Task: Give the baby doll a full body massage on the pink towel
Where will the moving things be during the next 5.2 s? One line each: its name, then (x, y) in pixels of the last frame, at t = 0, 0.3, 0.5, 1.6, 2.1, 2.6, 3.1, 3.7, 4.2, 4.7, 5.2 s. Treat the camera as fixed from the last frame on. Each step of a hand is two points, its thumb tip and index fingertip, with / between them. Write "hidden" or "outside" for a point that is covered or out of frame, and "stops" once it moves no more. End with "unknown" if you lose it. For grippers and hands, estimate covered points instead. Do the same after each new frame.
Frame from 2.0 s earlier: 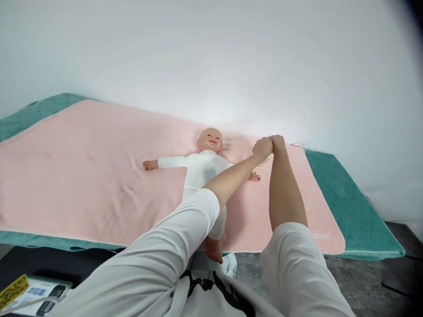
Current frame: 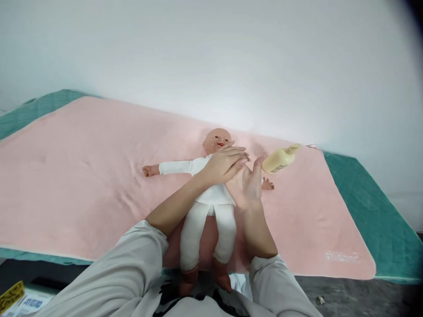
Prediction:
left hand: (246, 161)/(251, 162) (225, 144)/(223, 152) (213, 151)/(208, 162) (214, 177)/(210, 185) (221, 197)/(228, 197) (221, 194)/(228, 180) (211, 173)/(215, 160) (201, 166)/(204, 156) stops
right hand: (262, 154)/(225, 143) (245, 156)/(224, 147) (229, 182)/(219, 173) (218, 181)/(216, 165) (227, 176)/(227, 164) (229, 176)/(226, 165) (229, 176)/(226, 165) (229, 176)/(227, 165) (230, 186)/(221, 175) (219, 198)/(209, 195) (221, 184)/(216, 172)

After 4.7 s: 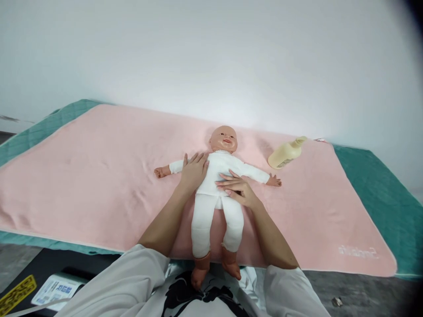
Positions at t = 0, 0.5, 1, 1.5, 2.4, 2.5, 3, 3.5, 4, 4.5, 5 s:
left hand: (207, 162)/(209, 153) (208, 162)/(209, 154) (207, 163)/(209, 154) (226, 195)/(235, 192) (219, 172)/(219, 157) (214, 167)/(212, 154) (205, 163)/(206, 154) (206, 163)/(205, 155) (206, 164)/(206, 154) (206, 164)/(206, 154) (225, 181)/(228, 181)
right hand: (226, 191)/(216, 189) (227, 178)/(222, 168) (238, 172)/(234, 162) (238, 172)/(234, 162) (238, 172)/(234, 163) (237, 172)/(234, 163) (231, 188)/(220, 192) (224, 191)/(213, 185) (225, 181)/(218, 171) (234, 173)/(232, 163) (236, 172)/(234, 163)

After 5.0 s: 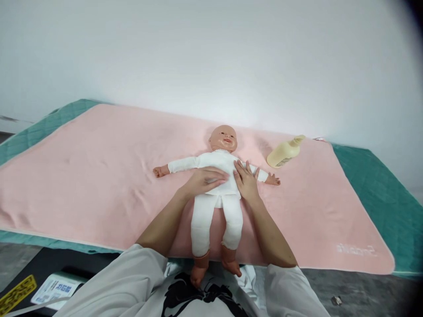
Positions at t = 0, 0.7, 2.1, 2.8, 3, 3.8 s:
left hand: (223, 180)/(226, 180) (225, 177)/(229, 173) (205, 161)/(207, 153) stops
right hand: (235, 171)/(233, 162) (235, 172)/(233, 162) (226, 193)/(216, 194) (222, 180)/(218, 165) (224, 175)/(222, 161) (232, 170)/(235, 160)

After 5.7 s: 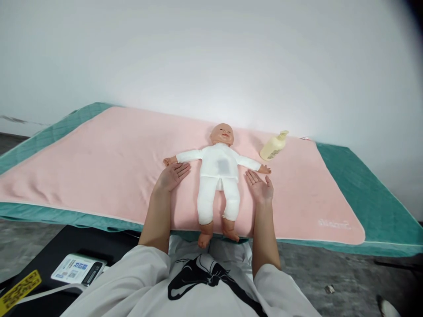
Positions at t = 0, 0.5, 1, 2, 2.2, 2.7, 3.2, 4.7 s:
left hand: (178, 164)/(182, 163) (177, 157)/(177, 157) (176, 146)/(178, 147) (201, 157)/(195, 146) (215, 170)/(212, 160) (219, 178)/(220, 169) (211, 169)/(211, 161) (171, 152)/(172, 151)
right hand: (265, 176)/(255, 171) (267, 172)/(260, 169) (263, 159)/(259, 157) (249, 163)/(256, 156) (230, 172)/(235, 168) (225, 181)/(225, 171) (239, 168)/(242, 160) (274, 164)/(266, 162)

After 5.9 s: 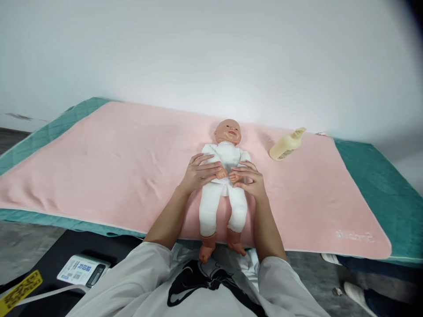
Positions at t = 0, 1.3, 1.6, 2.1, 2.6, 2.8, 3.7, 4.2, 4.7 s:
left hand: (217, 174)/(221, 169) (171, 148)/(173, 147) (169, 153)/(171, 152) (170, 151)/(171, 152) (182, 150)/(175, 145) (197, 157)/(191, 149) (219, 183)/(220, 170) (218, 178)/(218, 167) (170, 149)/(173, 145)
right hand: (231, 186)/(234, 174) (285, 164)/(279, 159) (285, 171)/(279, 164) (281, 166)/(279, 164) (274, 163)/(280, 156) (257, 168)/(263, 161) (231, 184)/(234, 173) (235, 182)/(237, 171) (285, 163)/(278, 156)

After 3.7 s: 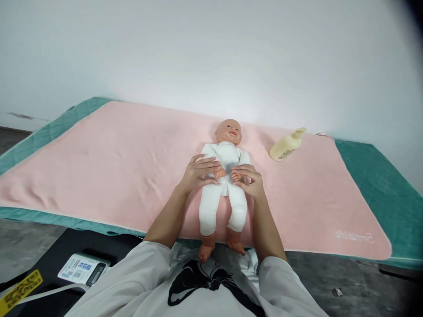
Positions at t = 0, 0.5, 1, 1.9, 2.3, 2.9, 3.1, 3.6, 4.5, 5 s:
left hand: (219, 182)/(220, 169) (218, 178)/(218, 167) (170, 148)/(174, 144) (169, 151)/(169, 150) (179, 149)/(175, 145) (220, 180)/(219, 165) (221, 185)/(224, 169) (220, 180)/(224, 169) (163, 151)/(169, 147) (164, 154)/(170, 152)
right hand: (231, 184)/(234, 173) (235, 181)/(237, 171) (285, 163)/(278, 156) (286, 168)/(280, 164) (284, 164)/(286, 158) (234, 183)/(240, 172) (231, 188)/(236, 174) (231, 186)/(236, 173) (290, 167)/(283, 162) (283, 167)/(279, 166)

